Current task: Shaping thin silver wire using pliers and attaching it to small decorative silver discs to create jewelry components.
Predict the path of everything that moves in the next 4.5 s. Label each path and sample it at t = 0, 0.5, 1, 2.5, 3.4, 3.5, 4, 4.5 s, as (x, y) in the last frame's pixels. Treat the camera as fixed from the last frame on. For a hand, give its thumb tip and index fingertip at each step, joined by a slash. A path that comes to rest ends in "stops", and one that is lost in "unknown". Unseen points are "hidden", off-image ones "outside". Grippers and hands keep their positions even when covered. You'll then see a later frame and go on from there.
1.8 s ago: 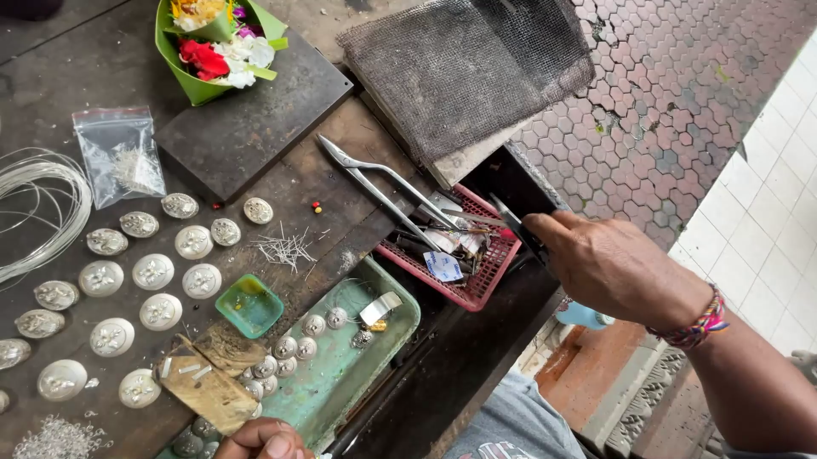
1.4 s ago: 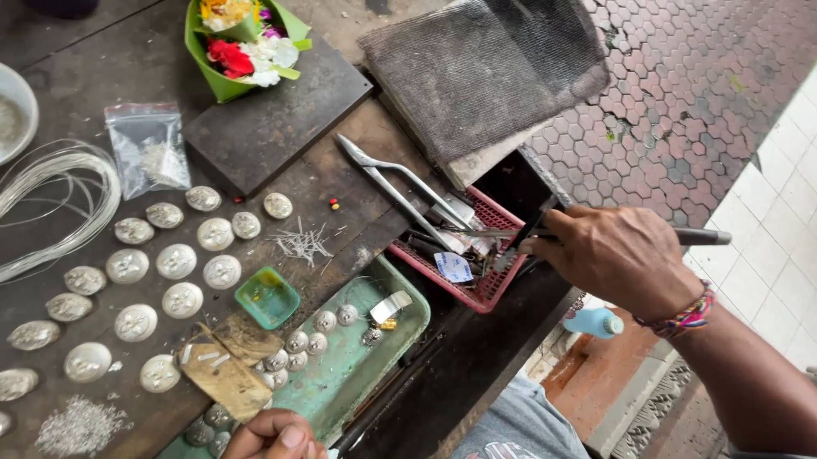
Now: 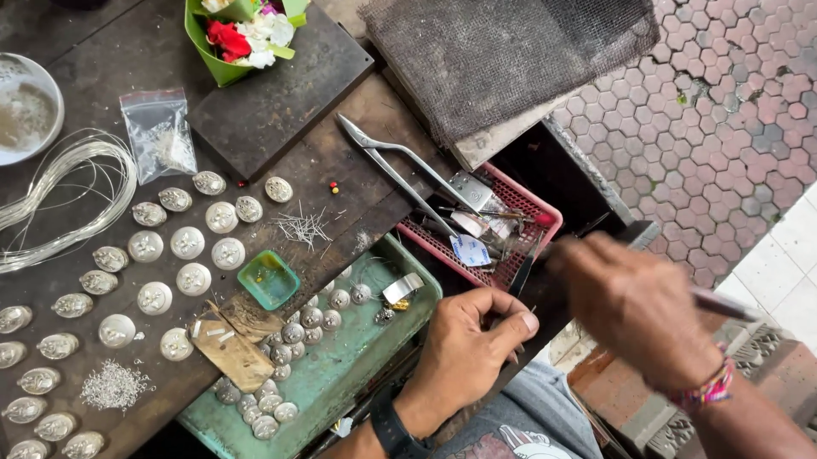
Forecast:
flat metal file with wooden handle: (664, 286) (637, 206) (564, 244) (287, 377) (307, 375) (300, 372) (302, 372) (257, 378)
short thin silver wire piece: (531, 310) hidden hidden (212, 412) stops
left hand: (535, 320)/(530, 328) (523, 288)/(522, 290) (358, 387)/(361, 393) (218, 412)/(222, 434) stops
right hand: (574, 258)/(556, 254) (647, 219)/(652, 213) (577, 290)/(554, 262) (342, 403)/(308, 391) (361, 397)/(324, 388) (357, 395)/(319, 387) (362, 399)/(321, 385) (318, 391)/(276, 391)

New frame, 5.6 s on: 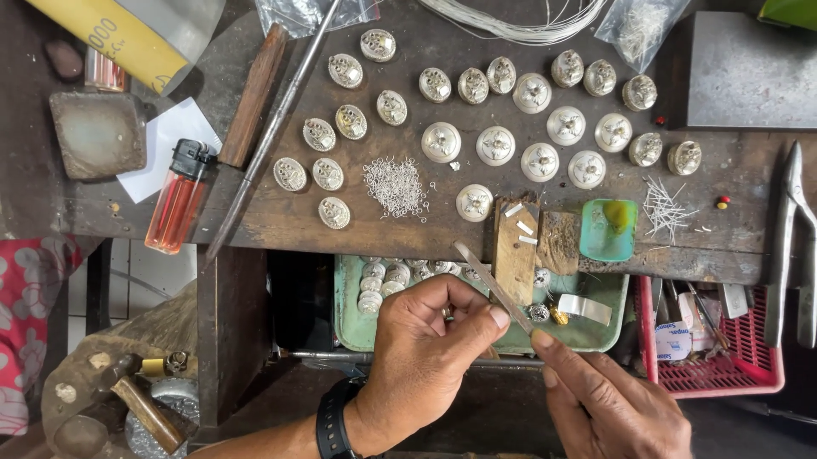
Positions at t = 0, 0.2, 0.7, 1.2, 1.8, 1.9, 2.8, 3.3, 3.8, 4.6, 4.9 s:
flat metal file with wooden handle: (504, 298) (524, 317) (523, 311) (510, 304) (500, 297) (500, 299) (518, 303) (505, 303) (509, 309) (523, 329) (503, 302)
right hand: (565, 363)/(550, 338) (575, 378)/(561, 347) (574, 380)/(564, 346) (569, 363)/(557, 341) (556, 357)/(543, 332) (554, 358)/(542, 332) (567, 365)/(557, 343) (557, 365)/(549, 340) (563, 365)/(550, 346) (579, 388)/(563, 361) (559, 360)/(545, 339)

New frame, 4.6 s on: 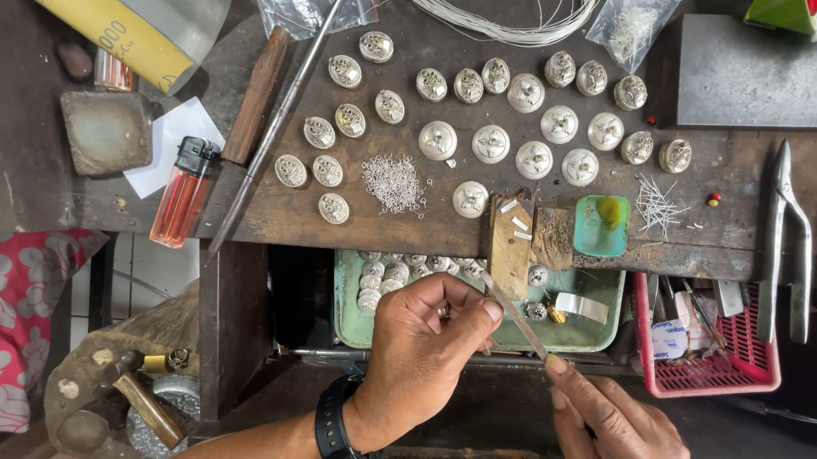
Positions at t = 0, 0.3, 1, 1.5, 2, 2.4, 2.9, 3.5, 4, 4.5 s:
flat metal file with wooden handle: (521, 324) (501, 297) (495, 285) (518, 318) (522, 327) (523, 291) (518, 319) (521, 319) (515, 294) (504, 305)
right hand: (576, 381)/(560, 354) (556, 353)/(542, 332) (552, 347)/(540, 323) (567, 369)/(552, 347) (572, 386)/(558, 354) (565, 355)/(556, 334) (565, 380)/(554, 353) (567, 377)/(553, 355) (562, 355)/(554, 334) (554, 356)/(544, 339)

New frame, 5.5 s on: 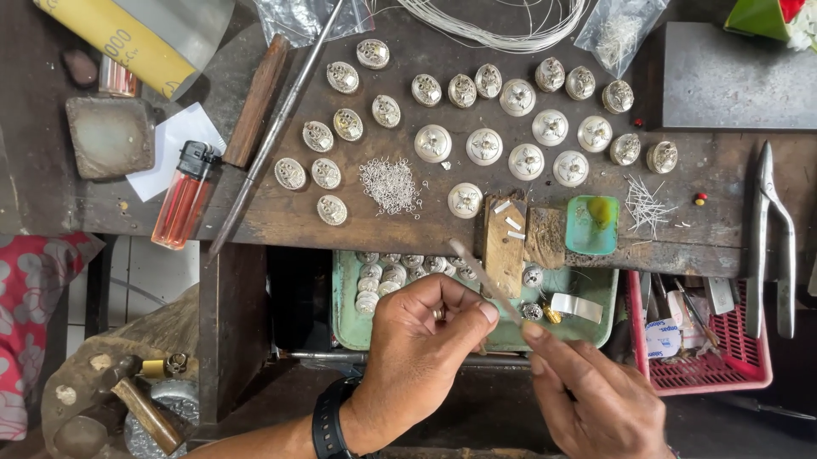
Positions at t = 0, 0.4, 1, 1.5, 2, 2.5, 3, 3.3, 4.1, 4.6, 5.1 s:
flat metal file with wooden handle: (495, 291) (515, 316) (522, 305) (506, 296) (492, 289) (510, 307) (517, 313) (514, 311) (520, 317) (531, 319) (508, 307)
left hand: (492, 307)/(481, 327) (492, 302)/(483, 323) (492, 304)/(486, 320) (494, 305)/(484, 322) (495, 305)/(484, 324) (494, 308)/(480, 327) (497, 305)/(483, 324) (496, 303)/(479, 324) (496, 306)/(482, 325) (493, 300)/(484, 321) (493, 301)/(464, 328)
right hand: (545, 349)/(538, 327) (566, 374)/(550, 352) (566, 363)/(556, 344) (556, 350)/(545, 332) (546, 350)/(538, 326) (561, 362)/(550, 338) (568, 368)/(554, 349) (563, 363)/(549, 343) (578, 372)/(561, 351) (572, 374)/(563, 354) (560, 357)/(548, 339)

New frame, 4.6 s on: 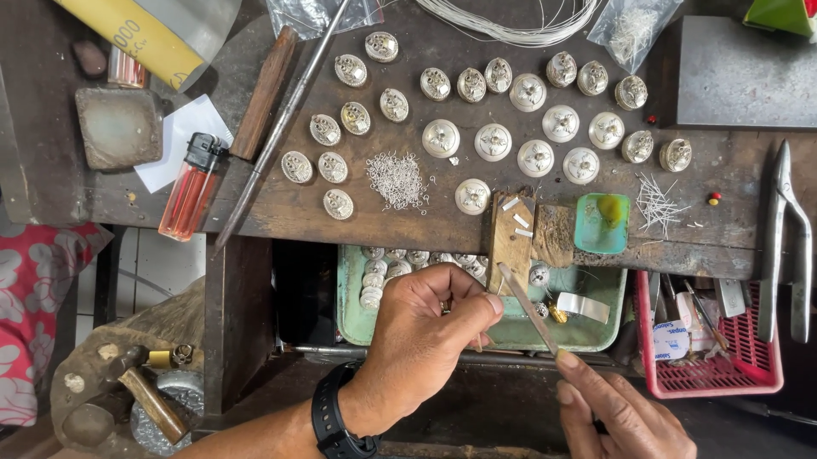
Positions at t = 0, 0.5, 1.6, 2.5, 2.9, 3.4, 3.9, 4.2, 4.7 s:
flat metal file with wooden handle: (535, 317) (512, 305) (522, 320) (521, 308) (530, 318) (504, 296) (521, 317) (529, 306) (512, 294)
left hand: (496, 298)/(486, 319) (496, 299)/(466, 325) (496, 301)/(482, 321) (497, 305)/(484, 324) (498, 303)/(486, 322) (498, 302)/(480, 327) (500, 303)/(487, 324) stops
right hand: (575, 374)/(566, 354) (564, 357)/(551, 339) (574, 373)/(559, 351) (573, 365)/(559, 344) (572, 374)/(563, 352) (557, 352)/(547, 332) (566, 371)/(558, 348) (571, 364)/(566, 345) (559, 352)/(551, 335)

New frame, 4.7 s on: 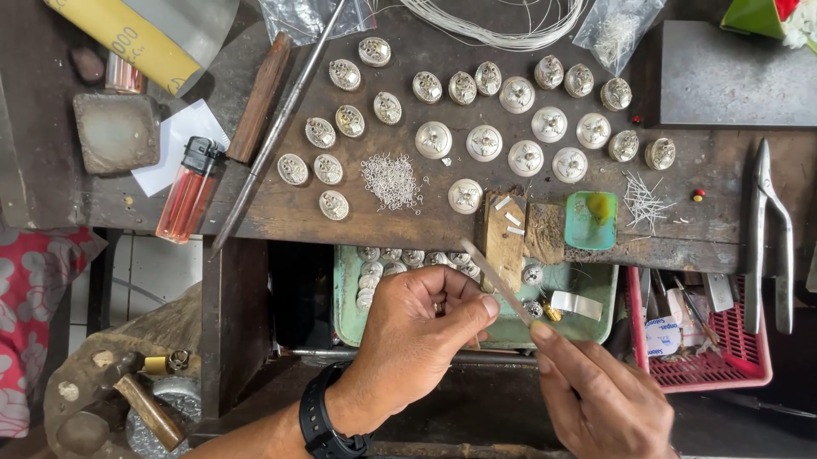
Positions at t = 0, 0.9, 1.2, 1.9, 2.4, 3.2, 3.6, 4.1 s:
flat metal file with wooden handle: (506, 291) (578, 315) (547, 336) (551, 347) (554, 343) outside outside outside
short thin silver wire piece: (489, 293) (537, 358) (542, 373) (540, 376) (546, 379) (565, 369) (568, 349) hidden
left hand: (494, 302)/(484, 318) (531, 367)/(507, 381) (539, 381)/(521, 394) (543, 385)/(522, 397) (536, 386)/(512, 392) (564, 376)/(546, 388) (568, 368)/(552, 375) (547, 355)/(550, 366)
right hand: (553, 346)/(545, 330) (558, 366)/(610, 323) (553, 376)/(582, 336) (554, 383)/(582, 344) (567, 386)/(586, 336) outside outside (673, 367)/(641, 345)

